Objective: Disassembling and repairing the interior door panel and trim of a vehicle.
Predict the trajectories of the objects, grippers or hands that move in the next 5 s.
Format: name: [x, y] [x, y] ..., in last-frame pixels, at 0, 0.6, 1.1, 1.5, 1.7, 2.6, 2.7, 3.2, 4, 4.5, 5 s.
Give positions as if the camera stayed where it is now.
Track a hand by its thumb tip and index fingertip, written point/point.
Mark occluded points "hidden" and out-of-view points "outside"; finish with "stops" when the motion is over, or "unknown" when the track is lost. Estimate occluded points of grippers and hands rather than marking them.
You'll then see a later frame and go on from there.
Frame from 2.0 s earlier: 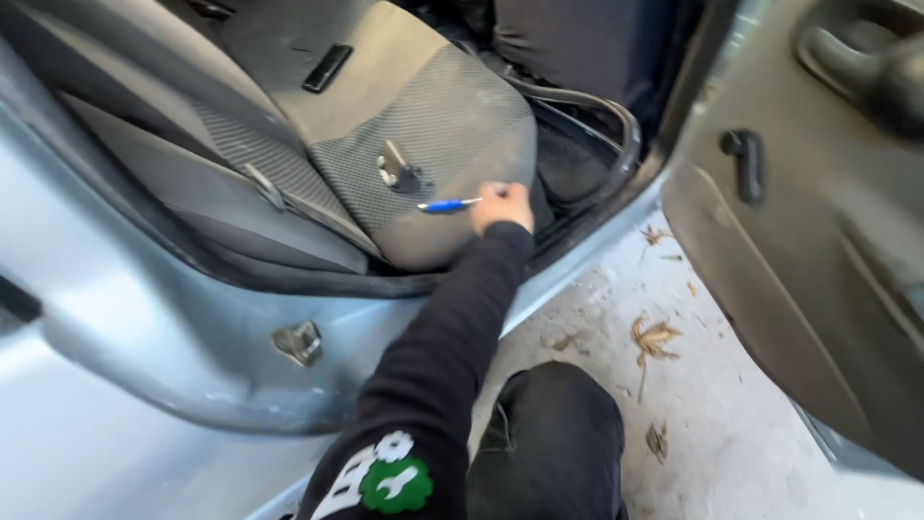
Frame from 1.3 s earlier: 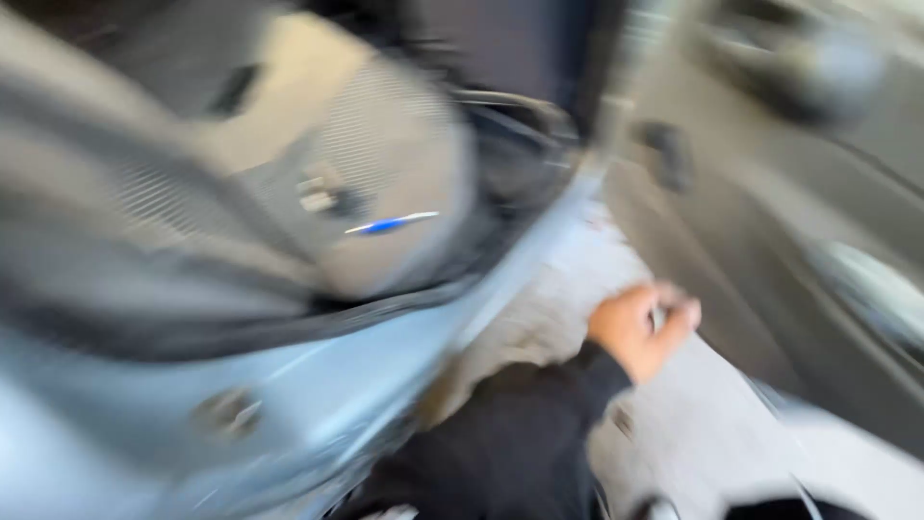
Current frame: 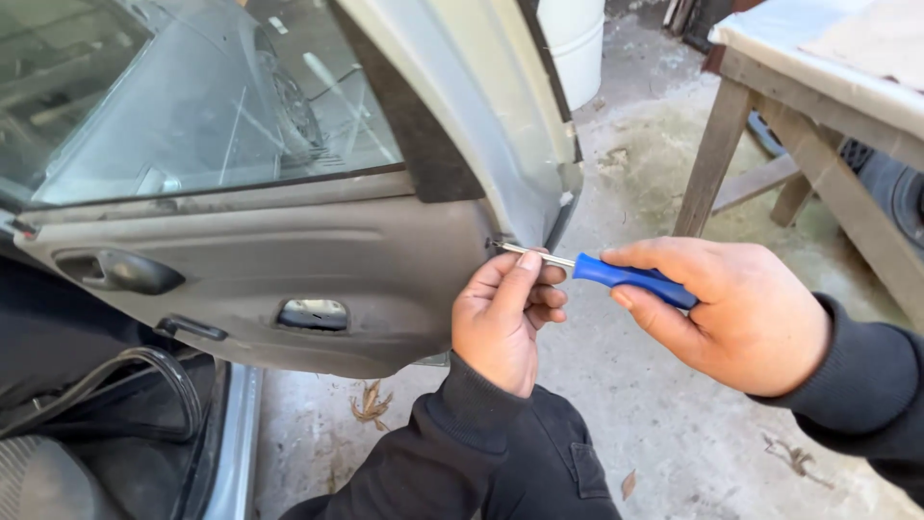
blue-handled Phillips screwdriver: [592, 269] [582, 265] [579, 264] [568, 279] [578, 267] [580, 262] [579, 266] [569, 283] [595, 268] [569, 261] [617, 276]
left hand: [521, 257]/[540, 258] [524, 245]/[544, 255] [530, 241]/[554, 254] [526, 243]/[546, 254] [527, 244]/[546, 254] [522, 238]/[537, 240] [522, 238]/[538, 240] [517, 242]/[537, 243] [518, 246]/[539, 247] [528, 241]/[553, 249] [537, 243]/[560, 256]
right hand: [624, 305]/[609, 261] [617, 281]/[632, 260] [617, 297]/[592, 248] [598, 299]/[573, 247] [620, 290]/[595, 254] [619, 275]/[599, 259] [619, 282]/[595, 258] [592, 312]/[575, 259] [638, 293]/[625, 263] [615, 305]/[591, 262] [649, 300]/[640, 270]

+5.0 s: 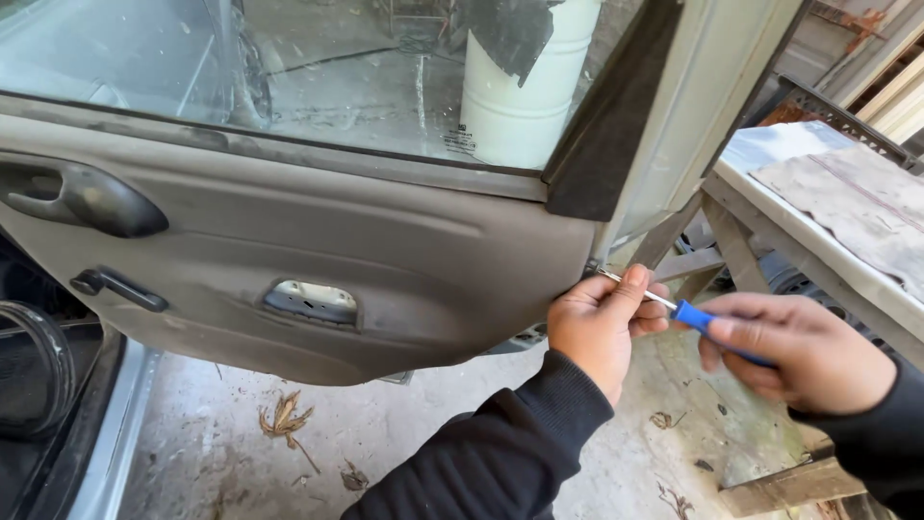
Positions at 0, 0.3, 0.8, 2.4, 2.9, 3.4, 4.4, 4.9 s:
blue-handled flathead screwdriver: hidden hidden hidden outside outside outside [640, 263] [636, 244]
blue-handled Phillips screwdriver: [684, 312] [687, 316] [693, 303] hidden hidden [434, 489] [620, 338] [634, 298]
left hand: [634, 268]/[649, 284] [627, 275]/[644, 284] [595, 261]/[626, 265] [158, 398]/[149, 389] outside [37, 431]/[27, 412] [586, 203]/[565, 138] [610, 201]/[562, 141]
right hand: [716, 336]/[705, 310] [722, 331]/[706, 312] [722, 335]/[725, 307] unknown

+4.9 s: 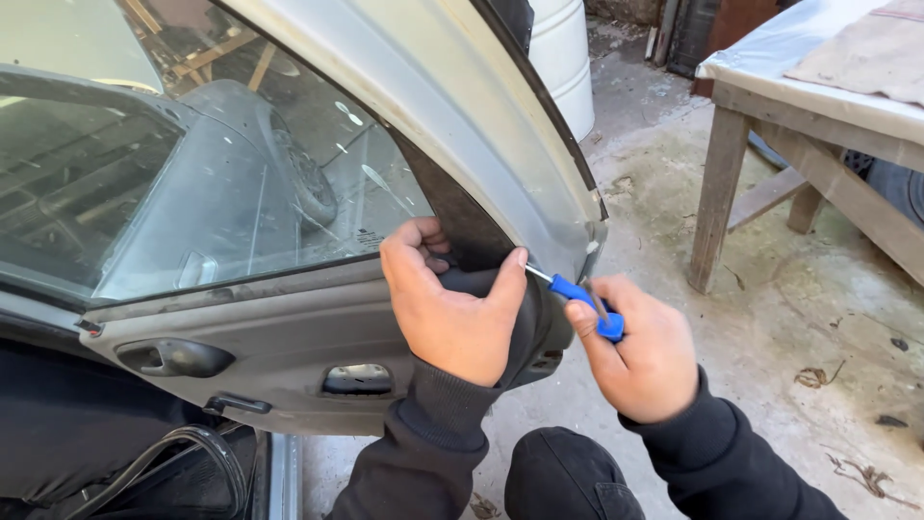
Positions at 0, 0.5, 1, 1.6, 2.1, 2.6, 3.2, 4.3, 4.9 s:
blue-handled flathead screwdriver: [562, 286] [559, 299] [557, 290] [558, 284] [550, 267] [550, 269] [554, 237] [521, 200] [580, 194]
blue-handled Phillips screwdriver: [609, 325] [577, 351] [573, 343] [574, 338] [576, 316] [587, 324] [613, 301] [584, 260] [579, 294]
black triangular trim cover: [462, 221] [462, 221] [462, 221] [462, 221] [462, 221] [462, 221] [462, 221] [441, 211] [436, 208]
left hand: [517, 252]/[439, 221] [505, 267]/[441, 224] [525, 258]/[436, 226] [517, 258]/[432, 226] [508, 258]/[433, 228] [521, 259]/[436, 226] [511, 257]/[431, 227] [478, 223]/[414, 194] [485, 225]/[414, 191]
right hand: [565, 309]/[579, 300] [559, 314]/[576, 308] [553, 303]/[576, 296] [560, 300]/[575, 283] [552, 285]/[571, 267] [563, 287]/[578, 272] [580, 254]/[597, 232] [549, 223]/[569, 187] [560, 252]/[579, 205]

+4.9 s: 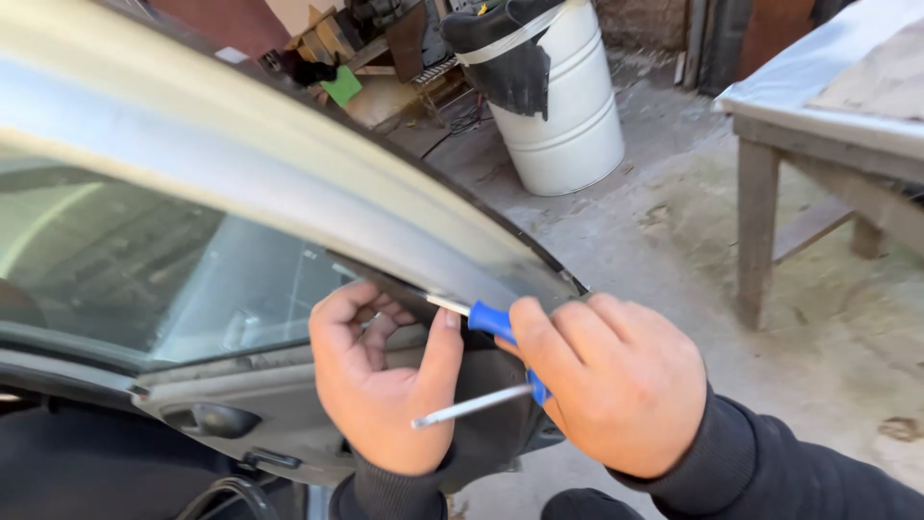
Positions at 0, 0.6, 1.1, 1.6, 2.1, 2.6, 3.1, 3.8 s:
blue-handled flathead screwdriver: [484, 318] [480, 307] [519, 351] [517, 357] [529, 348] [512, 354] [493, 340] [563, 453]
blue-handled Phillips screwdriver: [534, 387] [543, 364] [581, 410] [571, 435] [574, 419] [540, 437] [547, 408] [616, 470]
black triangular trim cover: [404, 296] [386, 311] [408, 316] [433, 317] [425, 311] [422, 307] [384, 319] [371, 435]
left hand: [451, 311]/[381, 282] [444, 328]/[367, 297] [449, 330]/[368, 299] [477, 340]/[384, 305] [487, 328]/[409, 305] [485, 326]/[411, 310] [471, 353]/[387, 314] [373, 475]/[349, 374]
right hand: [519, 340]/[528, 298] [519, 332]/[520, 281] [555, 382]/[557, 329] [565, 401]/[557, 343] [550, 372]/[563, 330] [535, 384]/[547, 336] [536, 376]/[532, 320] [548, 472]/[561, 455]

